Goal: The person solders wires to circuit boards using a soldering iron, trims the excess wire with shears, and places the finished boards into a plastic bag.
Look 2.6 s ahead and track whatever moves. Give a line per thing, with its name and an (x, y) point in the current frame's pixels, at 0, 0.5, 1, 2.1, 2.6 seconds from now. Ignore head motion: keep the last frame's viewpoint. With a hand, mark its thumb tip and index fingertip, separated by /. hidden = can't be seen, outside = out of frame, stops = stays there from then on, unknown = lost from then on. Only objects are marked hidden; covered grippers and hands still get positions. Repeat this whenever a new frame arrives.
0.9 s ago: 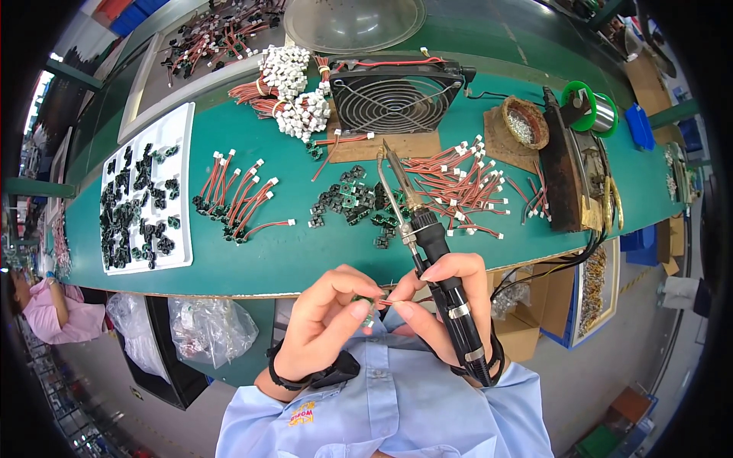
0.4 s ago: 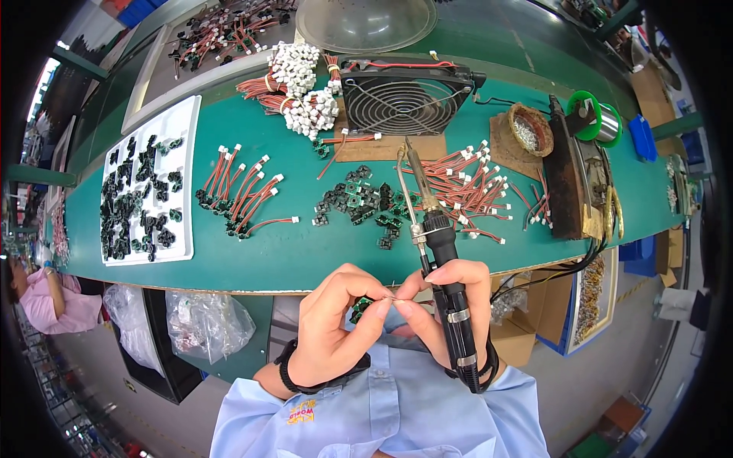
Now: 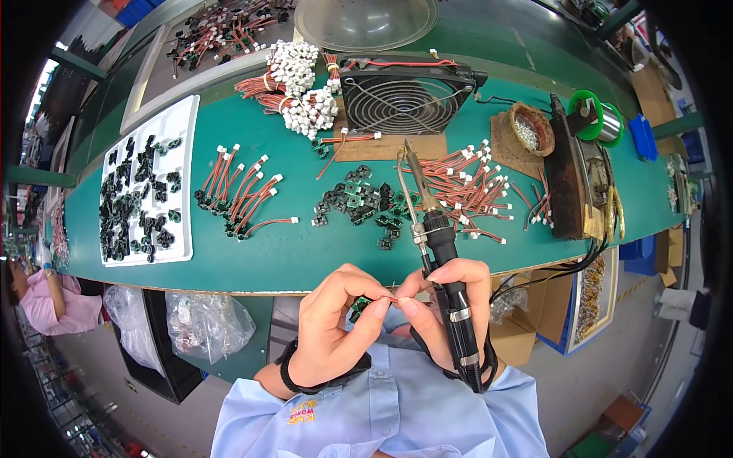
black soldering iron: (443, 253) (445, 249) (451, 248) (428, 263) (428, 260)
red and black connector wire: (394, 299) (395, 293) (395, 293) (388, 313) (392, 311)
left hand: (383, 304)/(379, 296) (378, 298)/(381, 287) (362, 292)/(372, 269) (354, 303)/(377, 288) (356, 303)/(381, 286)
right hand: (397, 306)/(436, 271) (398, 301)/(435, 267) (406, 298)/(446, 262) (388, 323)/(409, 287) (389, 315)/(417, 281)

